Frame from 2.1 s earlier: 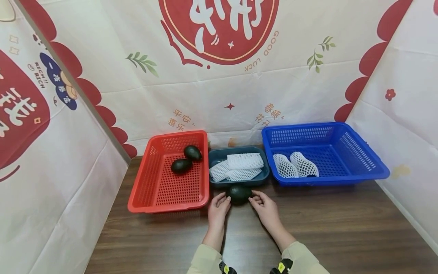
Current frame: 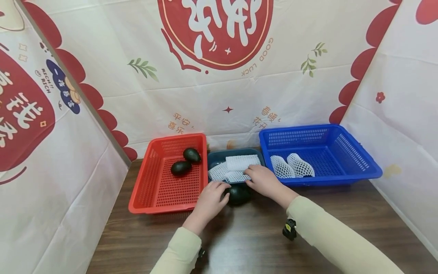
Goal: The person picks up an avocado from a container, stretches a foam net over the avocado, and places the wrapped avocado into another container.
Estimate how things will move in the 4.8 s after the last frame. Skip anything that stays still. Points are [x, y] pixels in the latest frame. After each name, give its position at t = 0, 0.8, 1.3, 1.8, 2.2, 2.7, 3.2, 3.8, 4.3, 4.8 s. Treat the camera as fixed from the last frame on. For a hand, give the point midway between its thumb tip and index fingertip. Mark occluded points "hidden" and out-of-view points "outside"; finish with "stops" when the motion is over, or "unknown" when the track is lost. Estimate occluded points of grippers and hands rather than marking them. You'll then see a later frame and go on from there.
white foam net sleeve: [242, 162] [240, 162] [237, 163] [236, 161] [233, 168] [232, 170] [231, 173] [238, 176] [249, 176] [257, 180]
left hand: [237, 190] [236, 187] [235, 187] [237, 184] [241, 186] [241, 187] [242, 185] [248, 189] [247, 192] [245, 192]
right hand: [252, 178] [252, 173] [249, 167] [247, 156] [242, 158] [242, 161] [239, 168] [248, 178] [260, 177] [267, 181]

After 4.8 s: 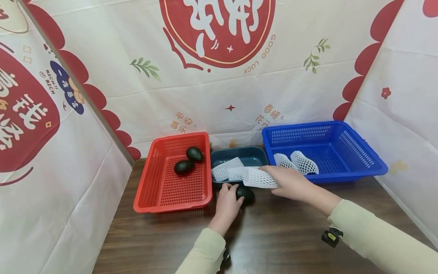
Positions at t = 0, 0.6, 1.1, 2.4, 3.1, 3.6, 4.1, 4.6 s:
dark green avocado: [245, 195] [244, 195] [241, 190] [236, 186] [238, 186] [240, 186] [244, 186] [247, 188]
white foam net sleeve: [261, 178] [265, 182] [268, 180] [263, 184] [255, 186] stops
left hand: [248, 191] [251, 193] [247, 187] [242, 182] [245, 183] [244, 183] [242, 182] [246, 183]
right hand: [271, 179] [275, 183] [278, 182] [273, 184] [264, 185] [256, 187] stops

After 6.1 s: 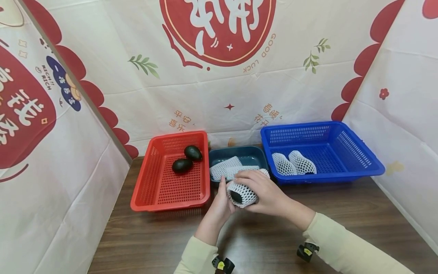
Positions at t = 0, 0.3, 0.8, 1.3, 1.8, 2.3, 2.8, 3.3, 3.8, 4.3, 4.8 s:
dark green avocado: [240, 195] [237, 189] [233, 189] [235, 188] [235, 187] [233, 183] [241, 181] [254, 180] [278, 177] [307, 162] [317, 155]
white foam net sleeve: [244, 191] [238, 182] [231, 180] [231, 179] [231, 177] [228, 175] [239, 173] [251, 174] [272, 174] [303, 158] [314, 151]
left hand: [240, 176] [233, 170] [231, 168] [232, 168] [232, 168] [228, 167] [234, 169] [247, 172] [270, 178] [289, 175] [299, 178]
right hand: [244, 194] [241, 196] [238, 197] [239, 193] [240, 190] [242, 188] [250, 178] [258, 176] [281, 174] [312, 160] [324, 151]

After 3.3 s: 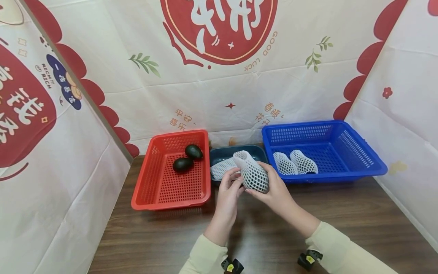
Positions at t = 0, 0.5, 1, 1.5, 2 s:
dark green avocado: [255, 180] [279, 177] [309, 162] [319, 155] [326, 152]
white foam net sleeve: [252, 174] [274, 174] [305, 157] [316, 150] [324, 147]
left hand: [248, 171] [271, 178] [291, 175] [300, 178] [300, 177]
right hand: [259, 176] [282, 174] [313, 160] [326, 151] [333, 149]

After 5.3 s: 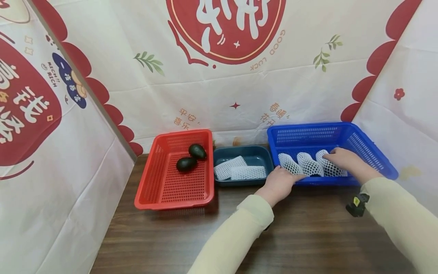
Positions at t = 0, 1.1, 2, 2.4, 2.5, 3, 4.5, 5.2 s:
left hand: [307, 180] [270, 173] [230, 172] [219, 170] [218, 170] [207, 165] [194, 169] [192, 164]
right hand: [334, 154] [296, 161] [248, 176] [224, 195] [218, 199] [207, 207] stops

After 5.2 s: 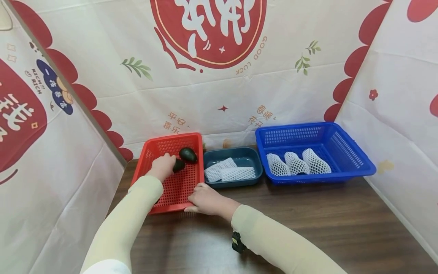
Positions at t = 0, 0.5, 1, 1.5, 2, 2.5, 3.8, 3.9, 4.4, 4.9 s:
dark green avocado: [177, 164] [184, 163] [199, 172] [218, 180] [230, 184] [235, 193] [233, 192] [233, 192] [234, 193] [237, 193]
left hand: [182, 167] [191, 165] [206, 172] [224, 180] [233, 185] [238, 193] [236, 192] [236, 192] [238, 193] [241, 193]
right hand: [196, 208] [208, 183] [222, 176] [232, 177] [247, 182] [253, 192] [251, 192] [251, 192] [249, 189] [246, 176]

